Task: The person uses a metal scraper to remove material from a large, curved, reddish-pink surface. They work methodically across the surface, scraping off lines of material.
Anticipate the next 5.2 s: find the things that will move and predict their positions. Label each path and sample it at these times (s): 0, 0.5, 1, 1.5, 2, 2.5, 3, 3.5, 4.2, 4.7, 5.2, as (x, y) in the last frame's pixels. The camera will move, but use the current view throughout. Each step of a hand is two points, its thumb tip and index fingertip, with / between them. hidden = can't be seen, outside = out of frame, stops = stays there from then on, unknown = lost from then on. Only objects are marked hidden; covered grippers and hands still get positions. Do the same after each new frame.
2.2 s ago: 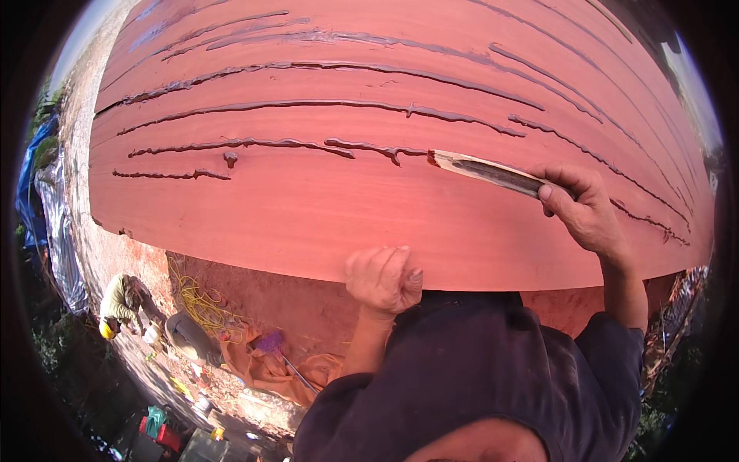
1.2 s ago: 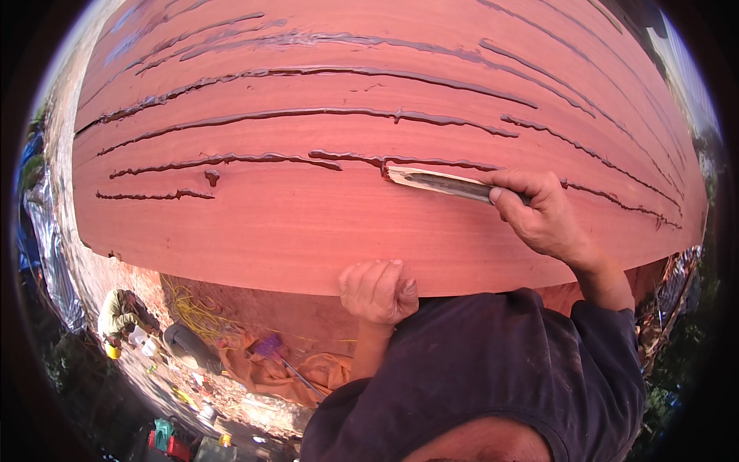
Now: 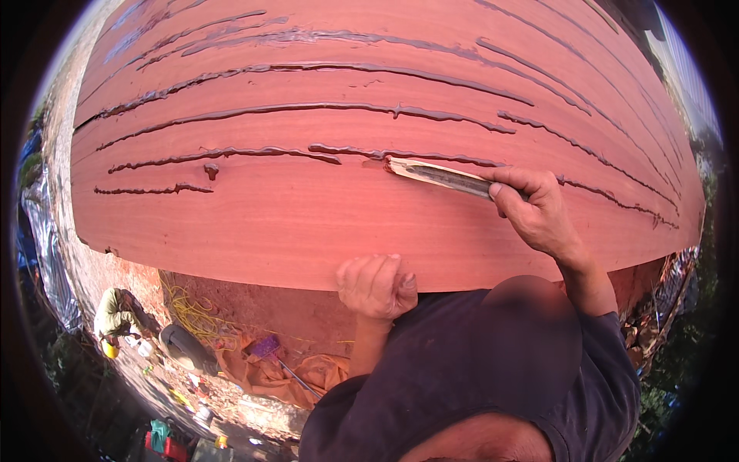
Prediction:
flat wooden scraper stick: (443, 177) (433, 179) (419, 156) (432, 79) (401, 28) (373, 14) (346, 15) (350, 14) (431, 41) (429, 49) (419, 49)
right hand: (495, 187)/(479, 179) (485, 188)/(469, 178) (477, 179)/(462, 161) (504, 104)/(484, 89) (457, 24)/(443, 29) (430, 10)/(422, 19) (398, 8)/(391, 14) (399, 7)/(392, 8) (490, 50)/(475, 56) (476, 63)/(465, 60) (463, 65)/(456, 54)

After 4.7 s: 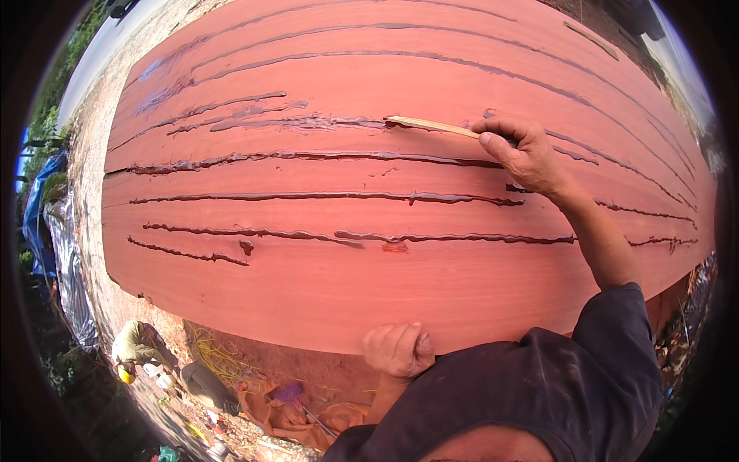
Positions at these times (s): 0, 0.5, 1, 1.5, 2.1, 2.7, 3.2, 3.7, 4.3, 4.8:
flat wooden scraper stick: (439, 127) (430, 129) (436, 126) (452, 119) (412, 102) (412, 104) (424, 117) (431, 127) (428, 121) (444, 124)
right hand: (483, 138)/(473, 134) (471, 142)/(464, 131) (476, 139)/(470, 126) (494, 130)/(488, 114) (450, 89)/(445, 97) (453, 92)/(444, 90) (471, 120)/(461, 110) (478, 136)/(472, 127) (473, 131)/(467, 121) (487, 124)/(477, 133)

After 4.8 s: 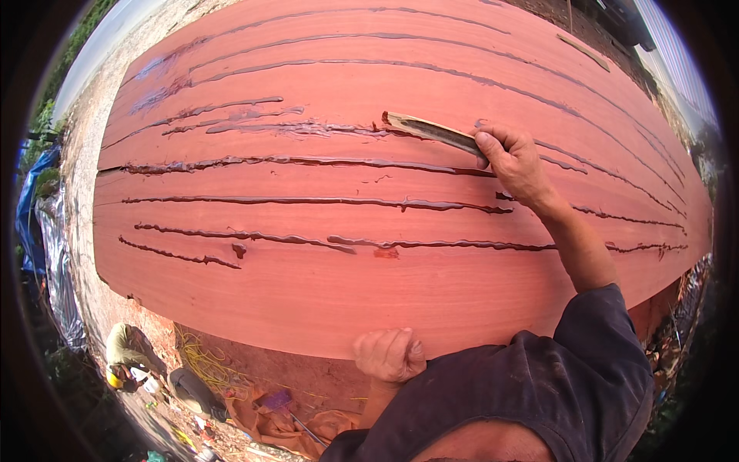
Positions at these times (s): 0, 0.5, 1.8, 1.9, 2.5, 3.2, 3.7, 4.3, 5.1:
flat wooden scraper stick: (436, 133) (419, 142) (410, 136) (408, 135) (420, 141) (427, 147) (451, 147) (533, 212) (487, 256)
right hand: (479, 134)/(468, 143) (458, 154)/(452, 141) (456, 157)/(446, 144) (455, 155)/(444, 142) (465, 157)/(457, 147) (467, 165)/(465, 157) (499, 172)/(494, 160) (554, 258)/(546, 237) (509, 291)/(504, 274)

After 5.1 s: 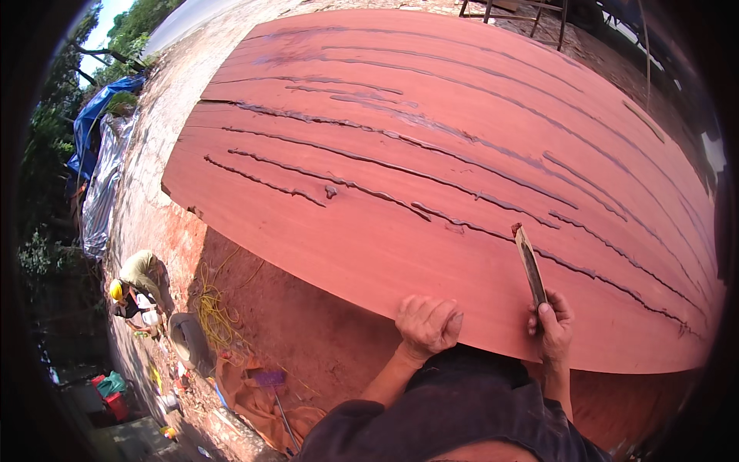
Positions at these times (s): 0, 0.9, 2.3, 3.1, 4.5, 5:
flat wooden scraper stick: (531, 268) (531, 267) (511, 268) (551, 272) (614, 383) (603, 430)
left hand: (458, 308)/(453, 302) (459, 303)/(455, 299) outside unknown
right hand: (543, 305)/(541, 289) (547, 299)/(544, 286) (533, 299)/(527, 286) (562, 310)/(559, 295) (602, 408)/(605, 399) (587, 446)/(591, 440)

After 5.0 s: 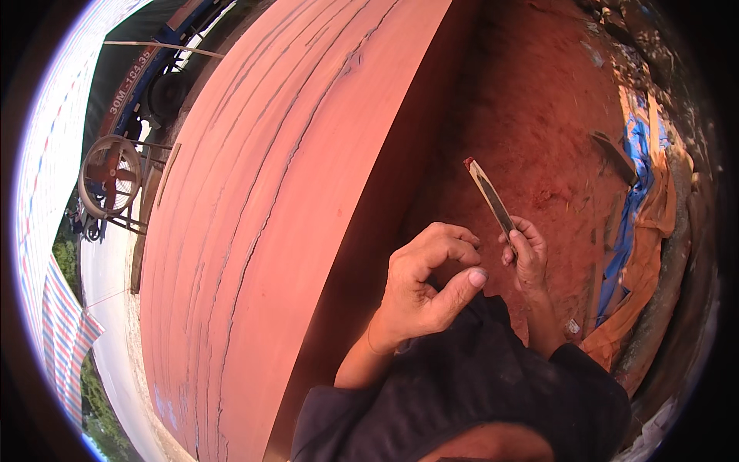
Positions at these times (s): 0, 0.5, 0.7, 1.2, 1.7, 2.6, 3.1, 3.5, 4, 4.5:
flat wooden scraper stick: (492, 199) (443, 110) (399, 83) (384, 78) (395, 67) (387, 68) (397, 62) (391, 54) (395, 65) (383, 70)
left hand: (477, 275)/(473, 264) (404, 157)/(400, 157) (396, 146)/(392, 144) (394, 148)/(392, 154) (381, 142)/(385, 152) (378, 142)/(382, 151) (378, 143)/(382, 151) (378, 141)/(382, 151) (381, 138)/(383, 148) (381, 135)/(383, 147)
right hand: (512, 229)/(505, 220) (472, 125)/(463, 118) (429, 87)/(422, 85) (409, 78)/(404, 79) (419, 66)/(413, 65) (411, 68)/(404, 65) (421, 60)/(416, 60) (415, 50)/(409, 50) (420, 64)/(412, 62) (406, 69)/(401, 66)

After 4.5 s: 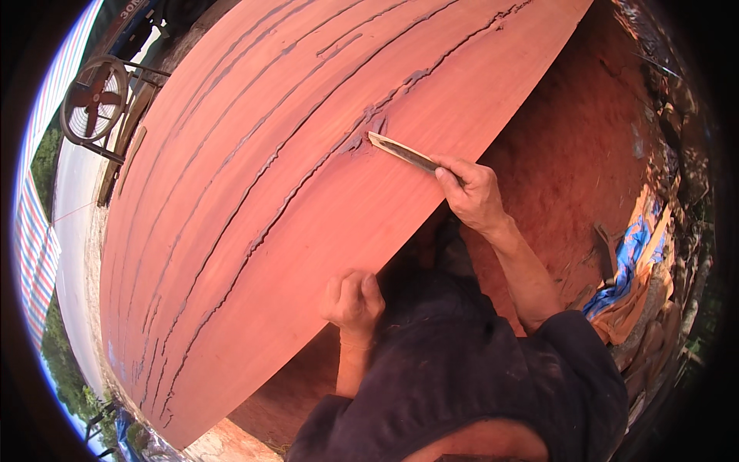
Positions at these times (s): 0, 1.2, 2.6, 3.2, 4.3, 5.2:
flat wooden scraper stick: (408, 155) (395, 169) (376, 167) (557, 87) (542, 26) (527, 30)
left hand: (366, 267)/(364, 276) (370, 270)/(365, 277) (365, 271)/(359, 273) (499, 134)/(487, 126) (489, 109)/(470, 111) (501, 101)/(464, 116)
right hand: (439, 171)/(434, 159) (429, 185)/(423, 171) (410, 192)/(398, 179) (575, 111)/(566, 103) (566, 33)/(554, 31) (550, 36)/(541, 30)

